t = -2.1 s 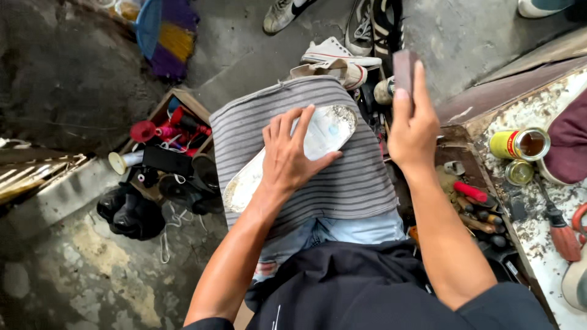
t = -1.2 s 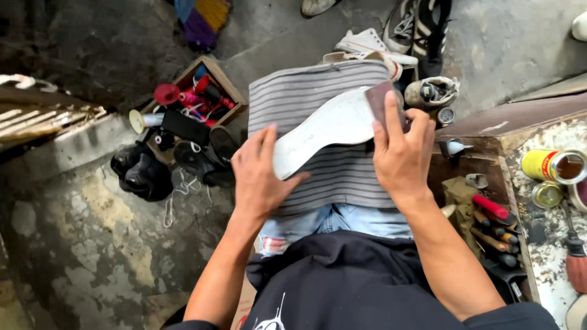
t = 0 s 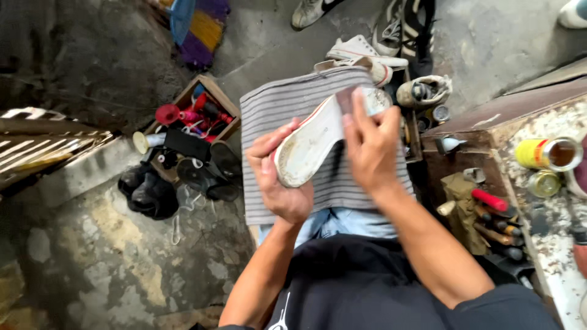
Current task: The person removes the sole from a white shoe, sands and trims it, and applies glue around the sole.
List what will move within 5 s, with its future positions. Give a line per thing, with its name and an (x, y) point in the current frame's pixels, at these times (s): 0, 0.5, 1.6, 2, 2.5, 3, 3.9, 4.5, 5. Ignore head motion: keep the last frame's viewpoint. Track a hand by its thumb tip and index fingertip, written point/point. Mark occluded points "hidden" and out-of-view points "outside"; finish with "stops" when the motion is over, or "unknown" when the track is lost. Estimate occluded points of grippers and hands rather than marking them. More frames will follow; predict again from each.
white shoe sole with red stripe: (323, 131) (328, 122) (319, 128) (324, 138) (335, 128) (343, 125) (343, 135) (343, 141) (344, 154)
brown sanding block: (349, 105) (301, 130) (326, 113) (381, 101) (385, 85) (337, 129) (355, 150) (405, 84) (400, 96)
left hand: (258, 161)/(276, 141) (259, 153)/(277, 137) (256, 157)/(272, 146) (256, 162)/(270, 152) (312, 171)/(283, 139) (326, 185)/(303, 162) (327, 187)/(296, 153) (338, 169)/(318, 125) (350, 145)/(334, 137)
right hand: (339, 131)/(338, 111) (320, 150)/(322, 133) (348, 136)/(350, 112) (361, 124)/(367, 100) (381, 102)/(393, 76) (351, 129)/(353, 107) (342, 162)/(345, 141) (387, 105)/(397, 82) (404, 101)/(416, 75)

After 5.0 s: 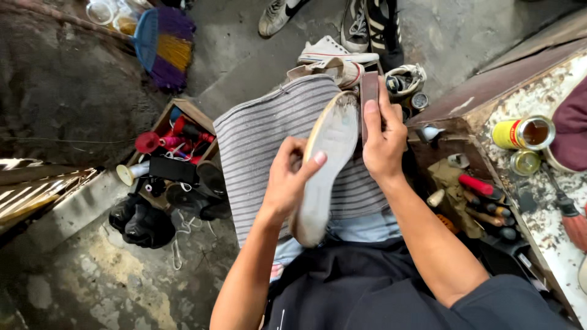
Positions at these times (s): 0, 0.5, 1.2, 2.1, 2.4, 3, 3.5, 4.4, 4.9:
white shoe sole with red stripe: (325, 165) (322, 160) (338, 183) (327, 180) (319, 163) (323, 174) (320, 186) (314, 158) (315, 122)
brown sanding block: (370, 99) (326, 170) (361, 87) (353, 90) (336, 116) (341, 116) (334, 84) (281, 174) (279, 123)
left hand: (329, 156)/(312, 149) (306, 119)/(329, 118) (318, 132)/(335, 118) (307, 129)/(326, 119) (298, 119)/(320, 114) (313, 126)/(342, 118) (294, 132)/(318, 129) (231, 172)/(257, 137) (255, 180)/(261, 134)
right hand: (375, 104)/(382, 76) (328, 173)/(341, 144) (347, 126)/(369, 95) (338, 133)/(361, 99) (337, 145)/(358, 115) (333, 153)/(350, 124) (328, 131)/(353, 93) (284, 197)/(286, 167) (282, 156)/(287, 124)

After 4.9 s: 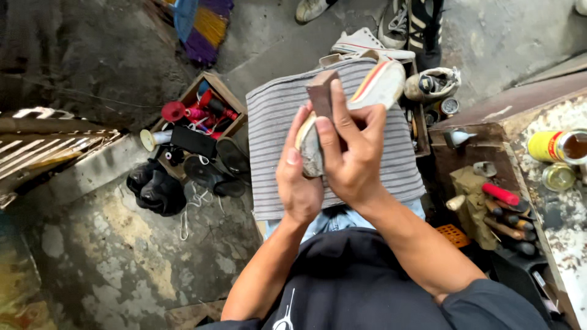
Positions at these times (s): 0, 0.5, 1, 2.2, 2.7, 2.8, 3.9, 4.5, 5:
white shoe sole with red stripe: (358, 103) (358, 107) (345, 132) (313, 135) (324, 131) (323, 133) (271, 145) (253, 105) (253, 103)
brown sanding block: (323, 99) (329, 99) (390, 83) hidden hidden hidden hidden hidden hidden
red utility knife: (439, 138) (439, 138) hidden (409, 140) (413, 142) (417, 126) (388, 109) (390, 169) (387, 160)
left hand: (290, 153)/(301, 110) (276, 143)/(301, 112) (278, 145)/(288, 127) (368, 111)/(357, 91) (358, 148)/(316, 89) (351, 152)/(321, 88) (312, 139)/(275, 115) (253, 119)/(298, 81) (255, 118)/(298, 80)
right hand: (320, 133)/(331, 100) (322, 135)/(326, 105) (375, 106)/(385, 81) (407, 149)/(418, 147) (408, 143)/(410, 140) (409, 133)/(412, 129) (366, 130)/(367, 128) (390, 173)/(399, 185) (383, 169)/(406, 175)

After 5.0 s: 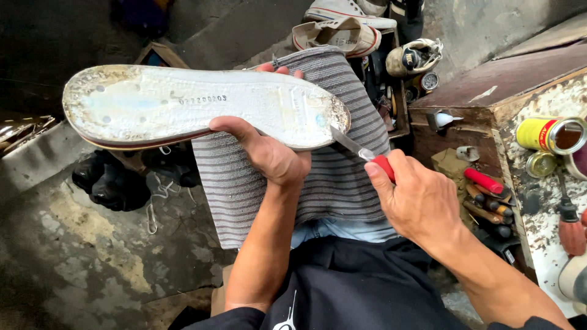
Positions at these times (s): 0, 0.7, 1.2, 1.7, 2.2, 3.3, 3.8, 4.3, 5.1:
white shoe sole with red stripe: (209, 104) (202, 87) (204, 69) (199, 66) (197, 60) (221, 40) (228, 37) (233, 24) (218, 42)
red utility knife: (376, 162) (372, 156) (378, 167) (371, 155) (363, 142) (366, 146) (360, 136) (364, 114) (365, 149)
left hand: (215, 125)/(269, 70) (208, 110)/(265, 64) (201, 91)/(255, 56) (202, 87)/(251, 53) (200, 81)/(229, 47) (211, 46)/(214, 31) (213, 43)/(223, 27) (217, 42)/(217, 22) (202, 50)/(220, 28)
right hand: (371, 171)/(394, 176) (363, 161)/(392, 163) (372, 172)/(398, 181) (362, 162)/(388, 162) (353, 150)/(383, 149) (356, 156)/(387, 154) (352, 147)/(380, 143) (357, 130)/(381, 134) (357, 156)/(384, 154)

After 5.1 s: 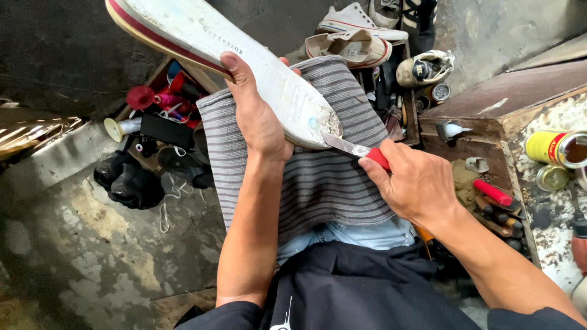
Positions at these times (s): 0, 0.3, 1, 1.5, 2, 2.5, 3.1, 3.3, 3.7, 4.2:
white shoe sole with red stripe: (237, 53) (235, 52) (231, 56) (229, 54) (231, 48) (235, 49) (239, 48) (240, 52) (241, 50) (248, 57)
red utility knife: (372, 156) (369, 149) (372, 156) (361, 137) (367, 137) (368, 136) (371, 139) (372, 136) (366, 132) (365, 109)
left hand: (223, 61)/(239, 39) (220, 60)/(238, 39) (217, 63)/(247, 48) (217, 62)/(241, 46) (218, 57)/(235, 39) (214, 51)/(253, 44) (211, 46)/(271, 49) (212, 45)/(274, 49) (213, 47)/(276, 50) (214, 48)/(289, 53)
right hand: (364, 162)/(391, 162) (360, 157)/(387, 157) (364, 160)/(389, 164) (351, 143)/(379, 145) (356, 143)/(383, 146) (357, 141)/(382, 142) (362, 144)/(385, 149) (360, 142)/(387, 144) (353, 138)/(380, 140) (355, 117)/(377, 122)

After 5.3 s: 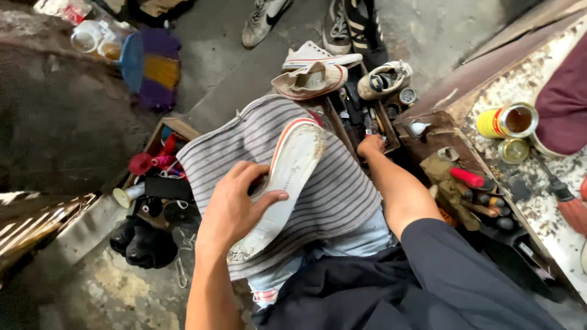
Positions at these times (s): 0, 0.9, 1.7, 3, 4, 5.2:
white shoe sole with red stripe: (280, 188) (279, 191) (284, 176) (302, 168) (287, 167) (280, 156)
red utility knife: (371, 128) (380, 137) (380, 137) (380, 137) hidden hidden
gray striped cloth: (280, 183) (289, 197) (301, 182) stops
small dark gray sandpaper piece: (519, 189) (519, 189) (519, 189) (540, 178) (369, 117) (390, 93)
left hand: (284, 193)/(268, 170) (207, 239)/(198, 239) (272, 220)/(237, 178) (336, 180)/(310, 130) (330, 167)/(306, 130) (175, 208)/(152, 210)
right hand: (368, 142)/(381, 139) (367, 184)/(370, 170) (372, 89)/(387, 78) (542, 179)/(564, 180) (349, 122)/(364, 114) (366, 110)/(388, 86)

